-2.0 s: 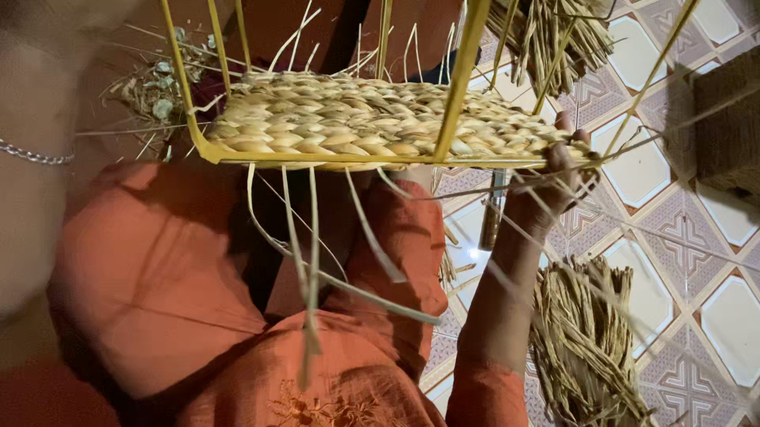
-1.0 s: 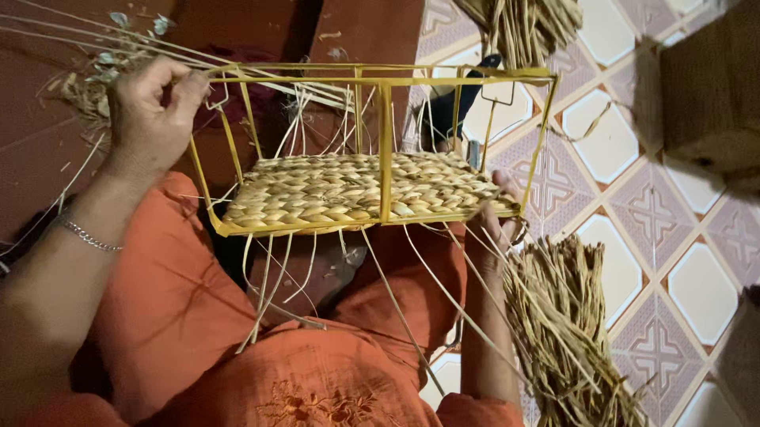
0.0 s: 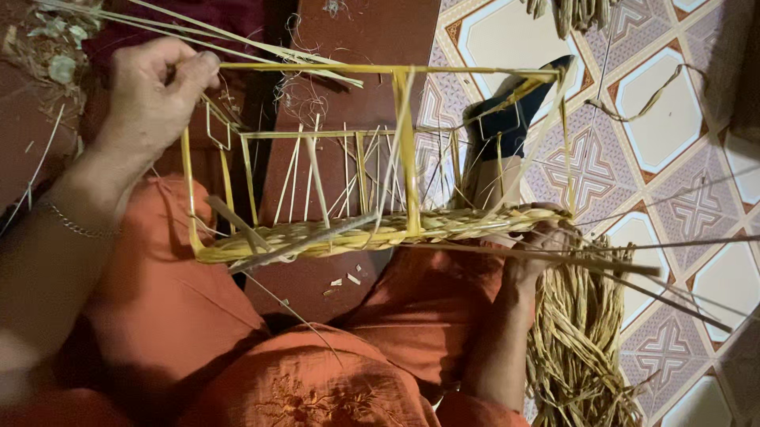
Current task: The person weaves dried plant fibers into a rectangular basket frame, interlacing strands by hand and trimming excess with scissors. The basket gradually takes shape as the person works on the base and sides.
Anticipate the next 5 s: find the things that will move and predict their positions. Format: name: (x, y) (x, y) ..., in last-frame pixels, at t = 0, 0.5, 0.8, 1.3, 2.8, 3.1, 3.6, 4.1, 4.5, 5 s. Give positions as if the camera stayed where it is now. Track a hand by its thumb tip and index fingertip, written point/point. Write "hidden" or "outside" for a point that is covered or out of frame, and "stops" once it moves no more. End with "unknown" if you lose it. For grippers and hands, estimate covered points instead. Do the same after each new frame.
yellow basket frame with woven base: (374, 178) (361, 180) (363, 201) (364, 194) (372, 211) (379, 218) (373, 212) (357, 201) (354, 177) (347, 164)
left hand: (213, 61)/(213, 84) (161, 52)/(168, 43) (189, 263)/(182, 192) (438, 276)/(447, 184) (566, 206)/(548, 201) (560, 200)/(552, 187) (567, 230)/(550, 229) (561, 239)/(555, 225) (480, 240)/(471, 239) (427, 236)/(431, 235)
right hand: (537, 222)/(534, 205) (541, 229)/(523, 201) (501, 255)/(507, 235) (540, 253)/(573, 226) (590, 257)/(609, 211) (621, 277)/(618, 265) (511, 273)/(566, 232) (486, 255)/(519, 231) (500, 250)/(502, 240) (483, 233)/(487, 228)

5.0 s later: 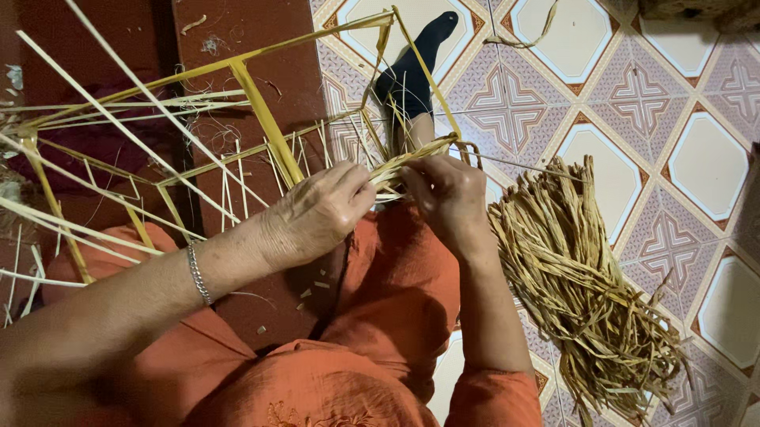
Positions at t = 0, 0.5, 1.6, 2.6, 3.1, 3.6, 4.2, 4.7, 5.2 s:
left hand: (357, 194)/(359, 192) (342, 200)/(351, 190) (390, 158)/(386, 158) (342, 136)/(346, 145) (308, 106)/(313, 112) unknown
right hand: (406, 171)/(409, 164) (399, 173)/(403, 167) (410, 154)/(420, 158) (440, 169)/(445, 148) (414, 163)/(429, 137) (417, 150)/(430, 137) (424, 144)/(427, 118) (416, 148)/(431, 132) (414, 149)/(416, 124)

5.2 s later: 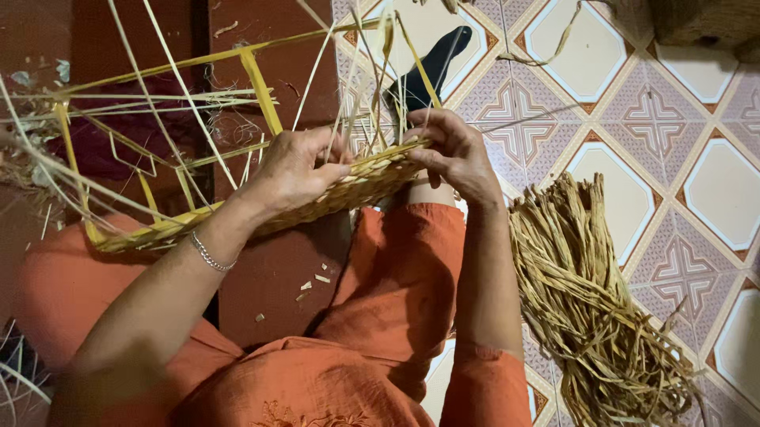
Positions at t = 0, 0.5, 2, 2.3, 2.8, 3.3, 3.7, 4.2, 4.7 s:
yellow basket frame with woven base: (261, 142) (264, 136) (263, 136) (256, 149) (249, 156) (256, 149) (256, 139) (257, 136) (258, 131)
black metal scissors: (475, 311) (475, 311) (475, 311) (475, 311) (475, 311) (464, 299) (486, 281) (358, 197) (351, 188)
left hand: (344, 168)/(344, 164) (350, 161)/(356, 142) (355, 141)/(354, 144) (343, 150)/(342, 147) (318, 143)/(318, 143) (338, 123)/(340, 135) (333, 122)/(341, 117) (318, 131)/(333, 128) (322, 134)/(336, 127)
right hand: (413, 147)/(417, 123) (414, 134)/(421, 127) (394, 181)/(392, 168) (469, 213)/(469, 205) (451, 259)/(455, 261) (461, 304)/(476, 299) (489, 297)/(497, 277) (359, 243)/(386, 176) (358, 229)/(374, 170)

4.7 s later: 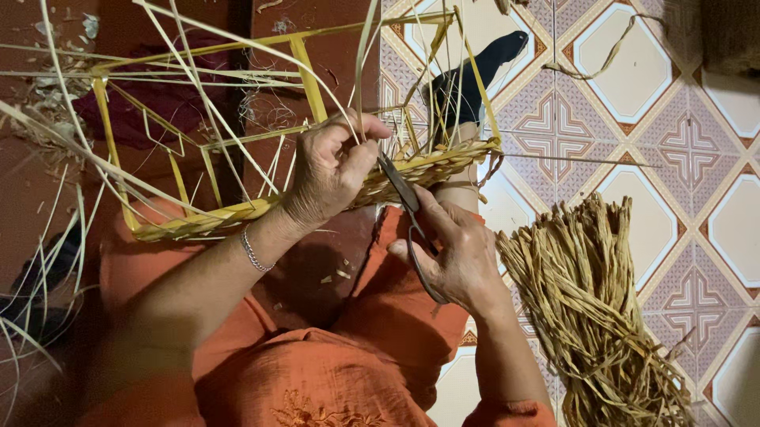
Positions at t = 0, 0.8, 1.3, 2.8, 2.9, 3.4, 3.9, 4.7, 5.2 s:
yellow basket frame with woven base: (297, 130) (303, 128) (317, 122) (289, 118) (293, 114) (298, 116) (319, 124) (270, 127) (310, 111)
black metal scissors: (413, 223) (426, 233) (351, 239) (332, 253) stops
left hand: (366, 143)/(381, 137) (382, 142)/(372, 93) (288, 266)/(284, 261) (194, 155)/(177, 159) (203, 152)/(180, 147) (213, 167)/(194, 151) (249, 176)/(222, 190) (237, 202)/(157, 92) (271, 96)/(261, 93)
right hand: (390, 245)/(413, 185) (426, 254)/(425, 228) (370, 254)/(367, 226) (382, 153)/(382, 141) (377, 149)/(380, 137) (369, 161)/(380, 144) (371, 181)/(376, 157) (322, 144)/(319, 110) (298, 100)/(288, 81)

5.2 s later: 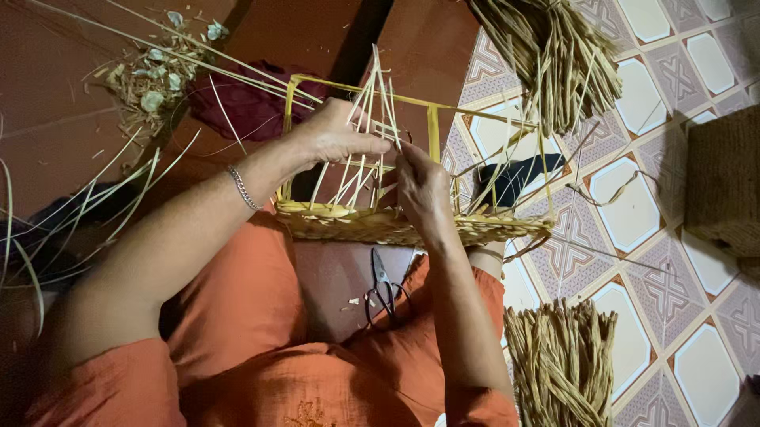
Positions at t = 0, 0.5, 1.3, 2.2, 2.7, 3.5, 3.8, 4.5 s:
yellow basket frame with woven base: (416, 172) (412, 166) (403, 164) (403, 162) (401, 160) (404, 168) (405, 170) (409, 173)
left hand: (384, 151)/(372, 144) (390, 142)/(389, 131) (405, 168)/(397, 166) (336, 232)/(340, 223) (335, 236)/(332, 222) (356, 213)/(360, 210) (359, 205)/(354, 209) (313, 147)/(315, 155)
right hand: (402, 159)/(396, 144) (392, 155)/(384, 142) (381, 197)/(403, 170) (373, 222)/(375, 218) (374, 219)/(377, 221) (372, 218)/(379, 224) (439, 197)/(431, 189) (418, 222)/(415, 204)

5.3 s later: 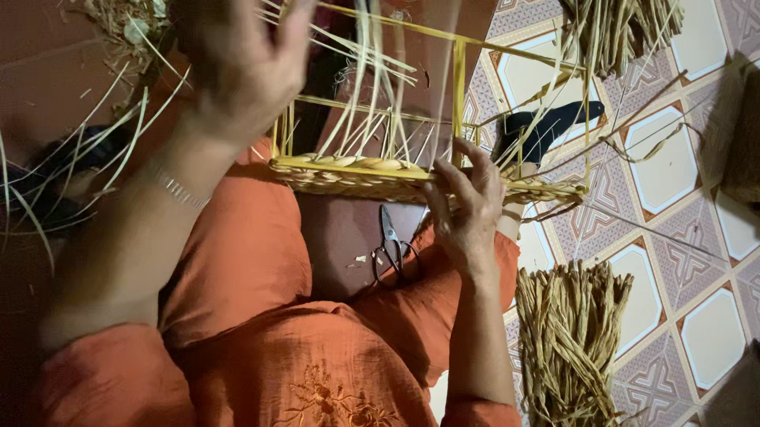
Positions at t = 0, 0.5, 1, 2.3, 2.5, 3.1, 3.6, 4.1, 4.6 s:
yellow basket frame with woven base: (427, 125) (428, 121) (429, 124) (427, 154) (422, 175) (430, 146) (419, 138) (404, 170) (393, 154)
right hand: (428, 185)/(438, 163) (394, 177)/(400, 162) (384, 170)/(389, 164) (398, 238)/(395, 228) (390, 254)/(395, 251) (401, 219)/(403, 213) (405, 200)/(405, 209) (391, 222)/(397, 234) (371, 204)/(382, 217)

